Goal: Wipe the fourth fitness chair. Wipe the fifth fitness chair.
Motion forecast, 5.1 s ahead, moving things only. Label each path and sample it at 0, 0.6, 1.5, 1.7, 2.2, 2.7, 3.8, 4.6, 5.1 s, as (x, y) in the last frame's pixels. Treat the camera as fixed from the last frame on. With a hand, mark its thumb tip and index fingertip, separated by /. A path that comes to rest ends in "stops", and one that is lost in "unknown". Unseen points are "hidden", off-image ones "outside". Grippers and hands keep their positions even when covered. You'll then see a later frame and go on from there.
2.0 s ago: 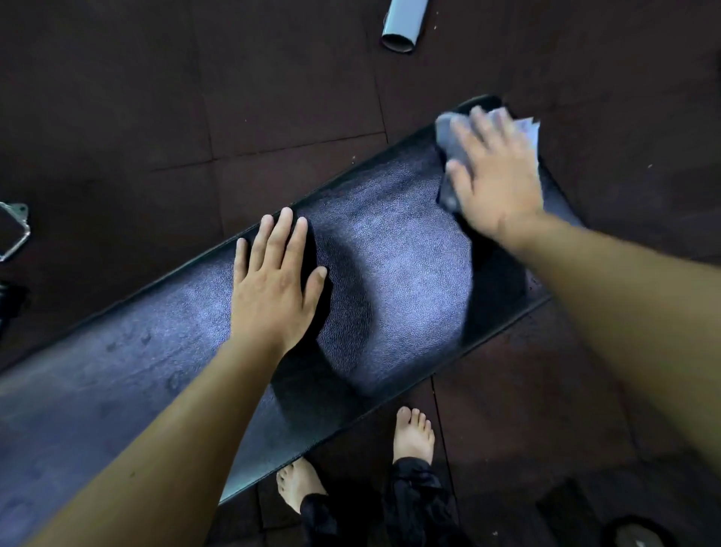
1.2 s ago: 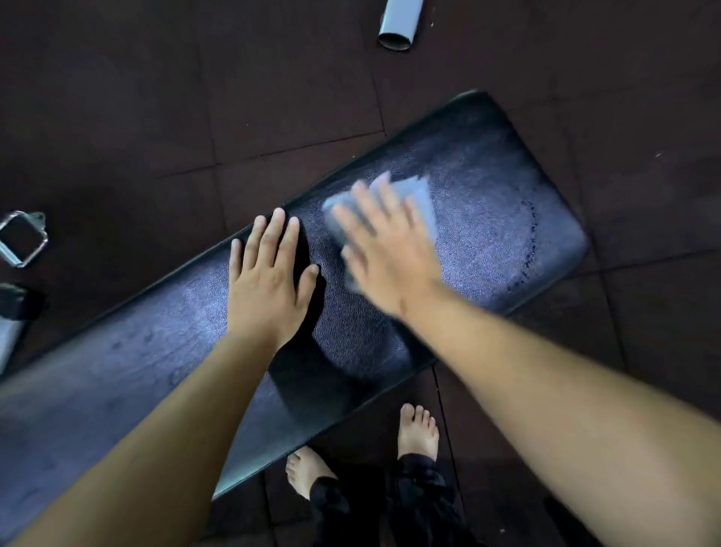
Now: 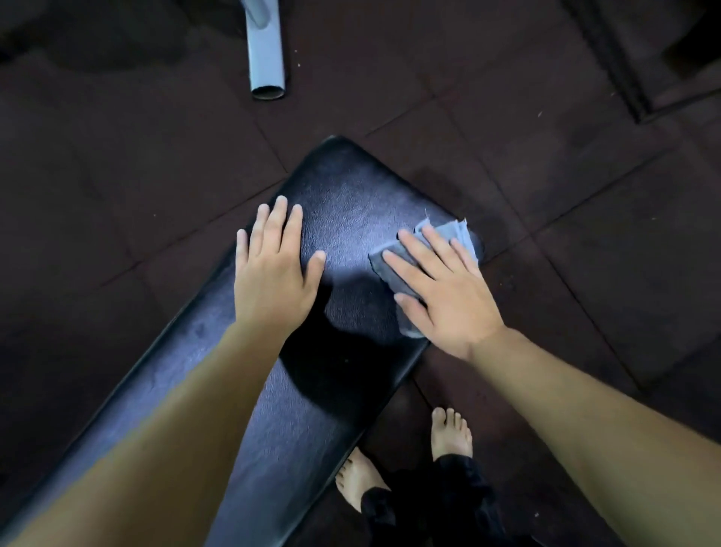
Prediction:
gray cleaning cloth: (424, 271) (419, 237) (343, 177) (377, 222) (414, 233) (622, 282) hidden hidden hidden
left hand: (313, 252)/(287, 209) (315, 249)/(289, 208) (314, 250)/(288, 207) (316, 251)/(290, 209) (318, 249)/(292, 197) (361, 313)/(325, 215) unknown
right hand: (401, 285)/(391, 245) (395, 257)/(383, 220) (328, 204)/(314, 164) (358, 252)/(345, 211) (433, 227)/(406, 199) (691, 259)/(602, 207) unknown

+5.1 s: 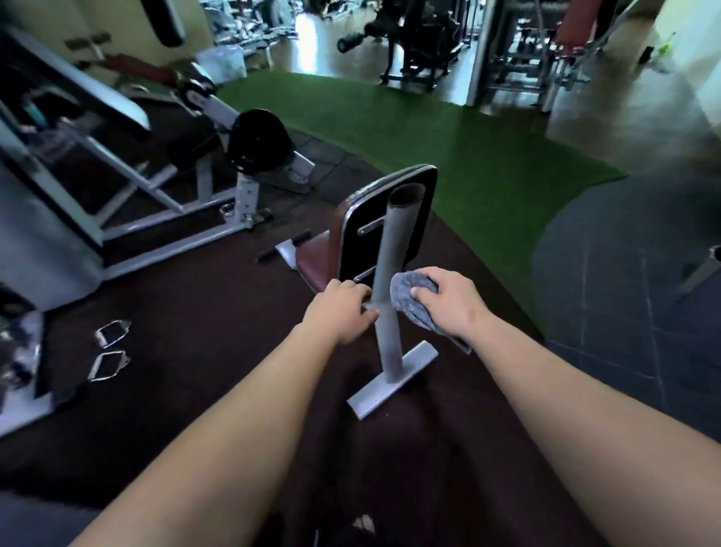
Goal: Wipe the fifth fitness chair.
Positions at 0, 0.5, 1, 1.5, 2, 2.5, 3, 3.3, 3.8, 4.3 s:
gray cleaning cloth: (413, 298) (249, 251) (199, 208) (196, 165) (156, 141) (149, 122) (137, 106) (132, 101) (150, 97) (170, 107)
left hand: (377, 311)/(368, 293) (223, 268)/(213, 259) (175, 228)/(167, 223) (168, 182)/(161, 179) (130, 155)/(127, 154) (125, 130)/(124, 129) (119, 117)/(120, 117) (114, 112)/(115, 113) (136, 106)/(136, 107) (156, 113)/(157, 115)
right hand: (416, 290)/(408, 279) (244, 241)/(242, 237) (197, 200)/(195, 200) (190, 157)/(190, 157) (150, 133)/(155, 134) (145, 113)/(147, 114) (136, 103)/(134, 103) (130, 96)/(130, 96) (149, 93)/(149, 94) (169, 102)/(169, 104)

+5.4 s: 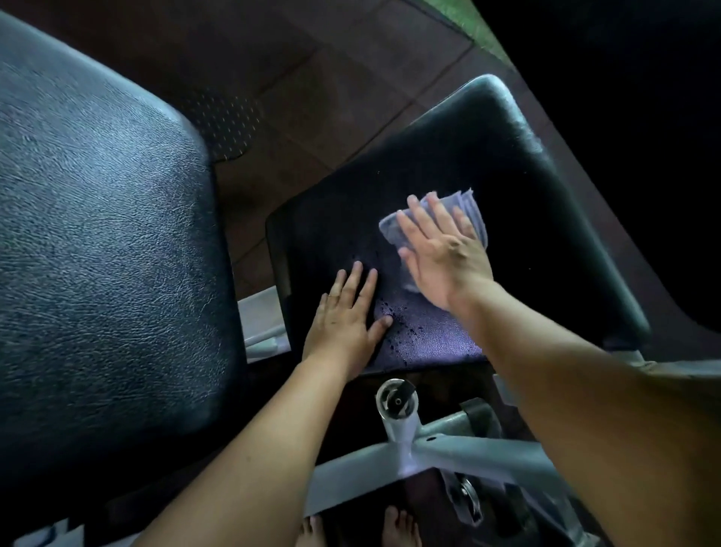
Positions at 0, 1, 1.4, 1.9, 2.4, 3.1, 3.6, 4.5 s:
gray cleaning cloth: (435, 231) (508, 220) (509, 230) (506, 212) (493, 184) (469, 135) (475, 139) (457, 247)
right hand: (407, 250)/(410, 215) (478, 226)/(492, 188) (473, 234)/(486, 197) (464, 210)/(479, 173) (458, 191)/(475, 155) (434, 144)/(448, 112) (442, 144)/(454, 114) (423, 249)/(426, 215)

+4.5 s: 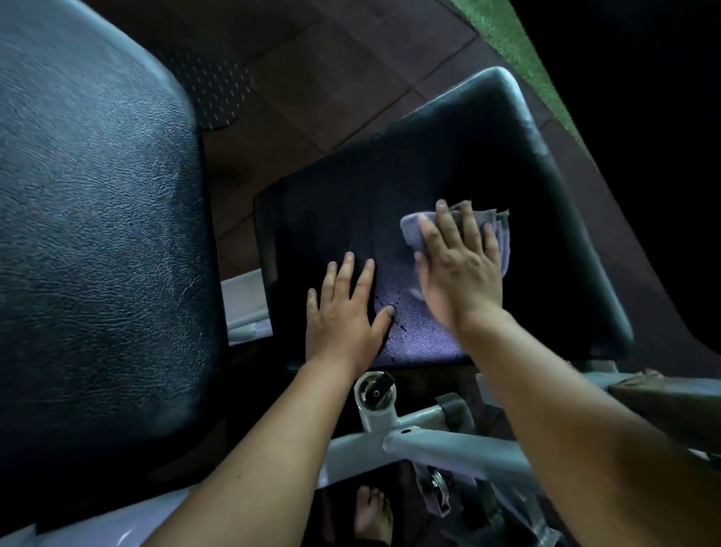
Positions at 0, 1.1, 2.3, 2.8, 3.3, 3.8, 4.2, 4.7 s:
gray cleaning cloth: (456, 244) (397, 215) (321, 214) (299, 197) (292, 214) (299, 242) (301, 256) (314, 278)
left hand: (390, 304)/(367, 258) (363, 319)/(338, 274) (302, 345)/(278, 304) (298, 354)/(273, 310) (293, 360)/(267, 313) (294, 361)/(266, 315) (293, 369)/(263, 321) (292, 370)/(264, 320)
right hand: (421, 244)/(427, 208) (368, 231)/(367, 197) (288, 227)/(286, 189) (273, 221)/(266, 194) (264, 235)/(259, 208) (270, 273)/(265, 244) (273, 285)/(271, 251) (284, 301)/(289, 260)

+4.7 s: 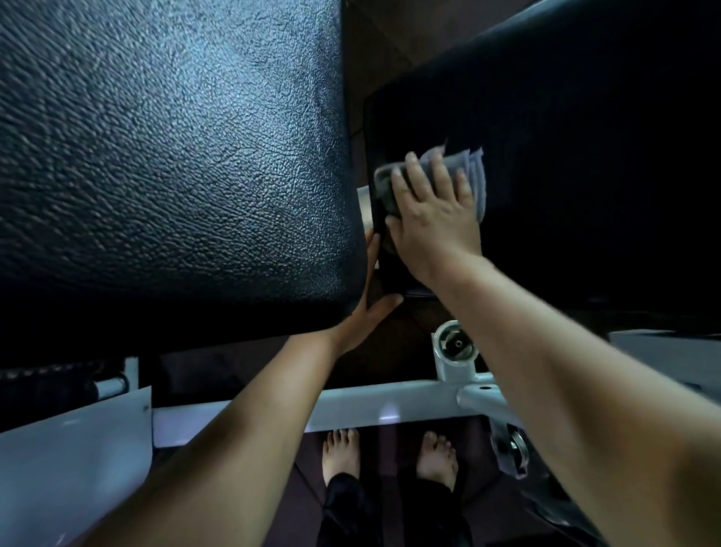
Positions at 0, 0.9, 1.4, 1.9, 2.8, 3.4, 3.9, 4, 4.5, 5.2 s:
gray cleaning cloth: (430, 192) (547, 198) (543, 231) (643, 227) (686, 215) (683, 119) (656, 81) (539, 151) (553, 143) (670, 161)
left hand: (393, 292)/(369, 235) (406, 291)/(386, 230) (405, 292)/(385, 232) (405, 290)/(387, 230) (492, 270)/(475, 206) stops
right hand: (394, 214)/(403, 169) (481, 220)/(493, 169) (486, 242)/(505, 190) (554, 233)/(584, 186) (621, 223)/(640, 176) (607, 132)/(640, 80) (560, 122)/(583, 70) (500, 180)/(502, 137) (527, 163)/(530, 117) (598, 169)/(635, 117)

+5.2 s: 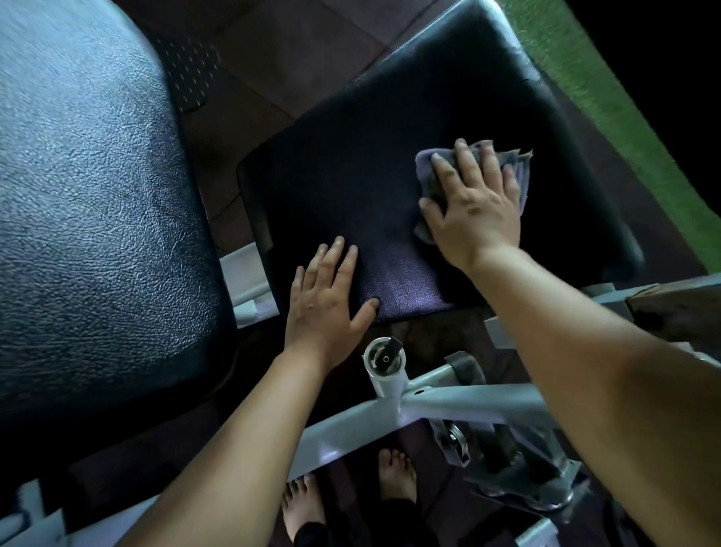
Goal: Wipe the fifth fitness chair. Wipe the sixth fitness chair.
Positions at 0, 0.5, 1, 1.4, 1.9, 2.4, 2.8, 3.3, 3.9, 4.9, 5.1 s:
gray cleaning cloth: (472, 189) (427, 239) (479, 330) outside hidden hidden hidden hidden hidden outside outside
left hand: (374, 298)/(348, 249) (378, 301)/(354, 242) (425, 398)/(407, 291) outside/(560, 502) unknown
right hand: (427, 203)/(442, 160) (410, 251)/(405, 213) (517, 327)/(504, 271) outside unknown

